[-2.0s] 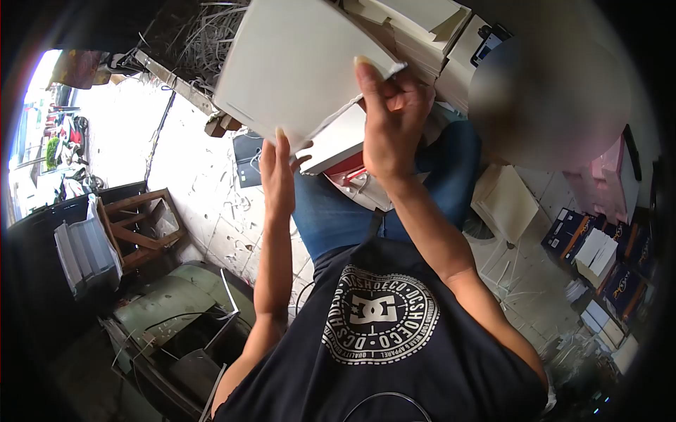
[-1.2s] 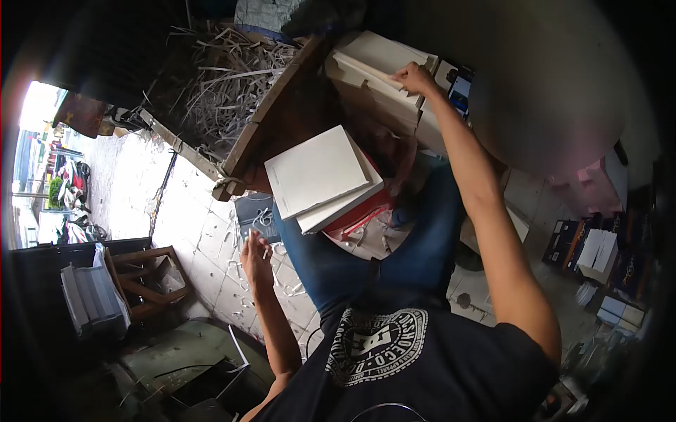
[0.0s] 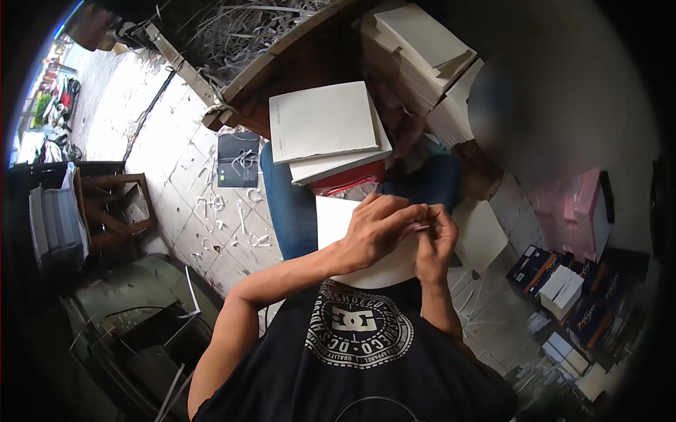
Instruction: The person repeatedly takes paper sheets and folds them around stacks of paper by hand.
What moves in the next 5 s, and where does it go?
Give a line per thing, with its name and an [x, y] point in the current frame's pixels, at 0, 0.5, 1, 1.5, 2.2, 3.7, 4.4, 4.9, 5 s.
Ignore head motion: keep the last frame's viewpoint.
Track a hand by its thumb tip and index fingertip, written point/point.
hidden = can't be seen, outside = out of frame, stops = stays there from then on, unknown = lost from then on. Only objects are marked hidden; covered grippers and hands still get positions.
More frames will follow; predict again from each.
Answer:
cream folded paper sheet: [364, 245] [456, 121] [319, 117] [325, 119] [324, 120] [320, 119] [326, 118] [398, 134] [470, 169]
left hand: [416, 229]/[422, 208] [184, 46]/[145, 54] [273, 125]/[267, 137] [277, 123]/[271, 132] [279, 124]/[272, 131] [283, 163]/[276, 164] [278, 153]/[284, 163] [265, 182]/[280, 165] [277, 170]/[286, 163]
right hand: [415, 216]/[416, 216] [508, 177]/[508, 160] [364, 130]/[377, 128] [366, 133]/[377, 133] [366, 140]/[381, 144] [364, 142]/[381, 143] [332, 169]/[353, 140] [410, 177]/[422, 151] [501, 208]/[495, 190]

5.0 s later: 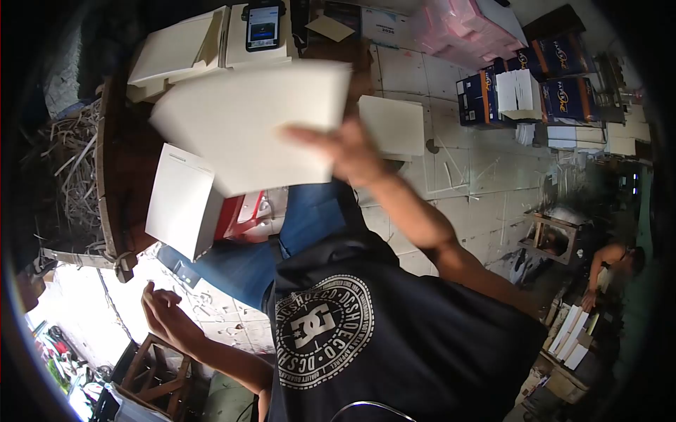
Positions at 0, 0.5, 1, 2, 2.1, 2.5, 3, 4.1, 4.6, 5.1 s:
cream folded paper sheet: [254, 124] [393, 125] [397, 122] stops
cream folded paper sheet: [174, 46] [174, 46] [163, 50] [148, 51] [123, 115] [229, 244] [220, 272] [148, 200] [159, 215] [160, 215]
left hand: [146, 295]/[151, 279] [172, 240]/[175, 231] [177, 290]/[173, 278] [147, 183]/[150, 165] [126, 186]/[138, 168] [228, 245]/[221, 233] [247, 220]/[233, 206] [194, 258]/[186, 262] stops
right hand: [287, 138]/[280, 121] [380, 153]/[387, 129] [175, 71]/[198, 51] [167, 68]/[174, 69] [160, 141]/[163, 137] [252, 208]/[237, 195] [248, 212]/[244, 209] [195, 154]/[194, 155] [193, 172]/[196, 173] [192, 173]/[195, 172]

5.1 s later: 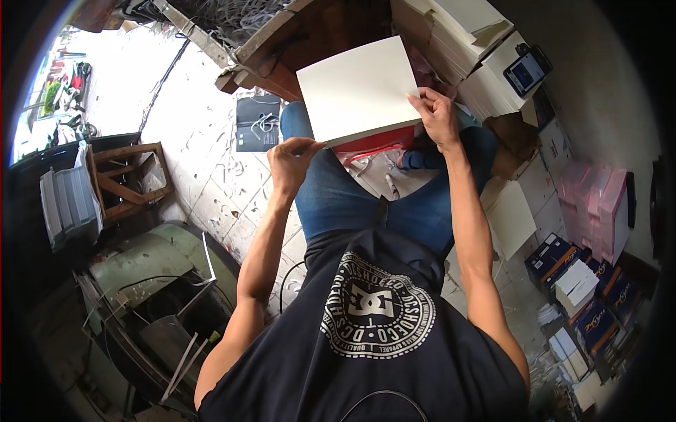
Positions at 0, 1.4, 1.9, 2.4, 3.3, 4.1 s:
cream folded paper sheet: [468, 3] [468, 3] [468, 3] [468, 3] outside [394, 183]
left hand: [320, 144]/[313, 142] [320, 137]/[317, 145] [301, 140]/[319, 144] [316, 108]/[312, 117] [403, 62]/[403, 52] [445, 172]/[452, 145]
right hand: [411, 97]/[409, 98] [331, 168]/[334, 124] [348, 132]/[343, 110] [386, 153]/[385, 151] [467, 18]/[467, 14] [465, 164]/[459, 157]

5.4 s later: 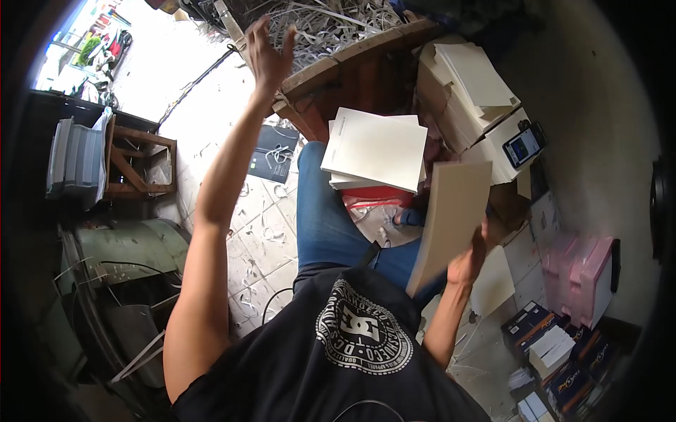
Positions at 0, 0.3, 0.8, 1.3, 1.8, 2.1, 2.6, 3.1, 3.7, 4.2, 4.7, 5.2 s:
cream folded paper sheet: [452, 224] [403, 139] [394, 146] [393, 149] [391, 150] [390, 151] [384, 149] [383, 149] [383, 149] [385, 148] [387, 150] [473, 202]
left hand: [293, 31]/[269, 18] [343, 138]/[355, 145] [339, 143]/[327, 151] [337, 145]/[325, 153] [337, 146]/[325, 153] [340, 146]/[327, 152] [337, 148]/[325, 154] [326, 163]/[324, 160] [328, 157]/[328, 174] [330, 164]/[330, 176] [325, 160]/[327, 170] [361, 168]/[360, 148]
right hand: [479, 227]/[474, 215] [441, 169]/[441, 169] [415, 167]/[424, 175] [412, 168]/[421, 175] [414, 173]/[432, 184] [409, 195]/[420, 177] [409, 182]/[418, 185] [407, 183]/[403, 193] [405, 182]/[403, 193] [374, 185]/[397, 164] [388, 215]/[418, 181] [472, 228]/[472, 213]

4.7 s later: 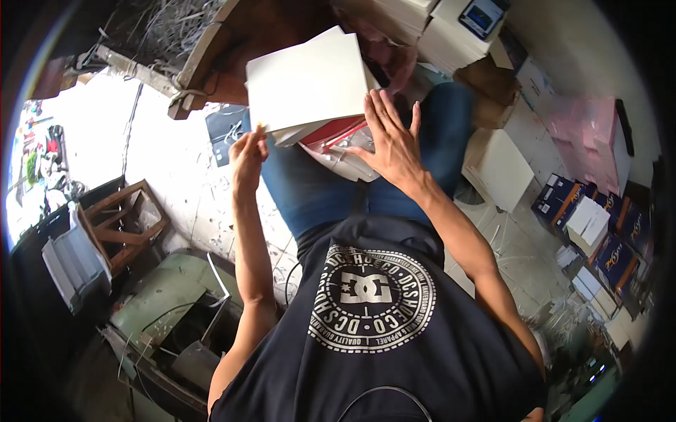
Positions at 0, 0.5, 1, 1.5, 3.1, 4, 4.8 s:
cream folded paper sheet: [307, 82] [404, 91] [504, 168] stops
cream folded paper sheet: hidden hidden hidden outside [355, 164] [437, 61] [290, 64]
left hand: [255, 128]/[264, 136] [282, 122]/[269, 100] [307, 126]/[305, 95] [301, 133]/[301, 95] [377, 135]/[370, 111] [175, 11]/[175, 8] [245, 106]/[250, 114]
right hand: [352, 150]/[367, 97] [455, 137]/[448, 114] [491, 188]/[504, 177] outside [410, 121]/[402, 118] [492, 122]/[491, 103] [360, 57]/[369, 61]

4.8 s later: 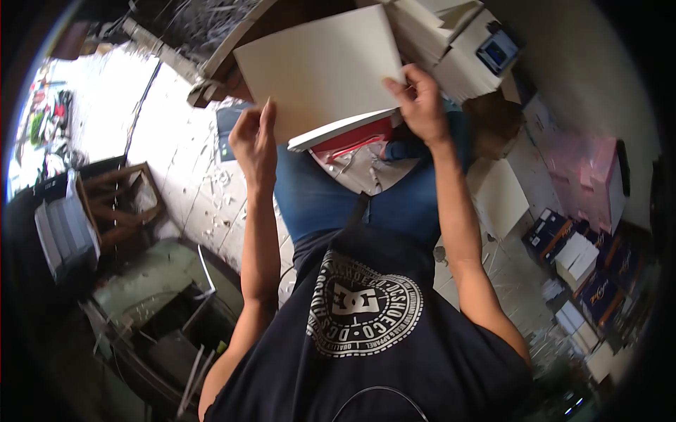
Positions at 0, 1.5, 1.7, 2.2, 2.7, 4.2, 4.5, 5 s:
cream folded paper sheet: [321, 74] [324, 91] [325, 90] [323, 92] [324, 92] [325, 93] [325, 94] [317, 96]
left hand: [273, 106]/[275, 114] [291, 150]/[287, 146] [291, 151]/[287, 147] [291, 150]/[287, 146] [294, 145]/[289, 149] [292, 142]/[291, 148] [292, 142]/[292, 150] [287, 141]/[289, 149]
right hand: [385, 78]/[392, 83] [374, 90]/[378, 96] [375, 90]/[379, 97] [374, 91]/[376, 95] [373, 91]/[378, 96] [376, 90]/[387, 94] [376, 91]/[387, 95] [303, 167]/[293, 138]

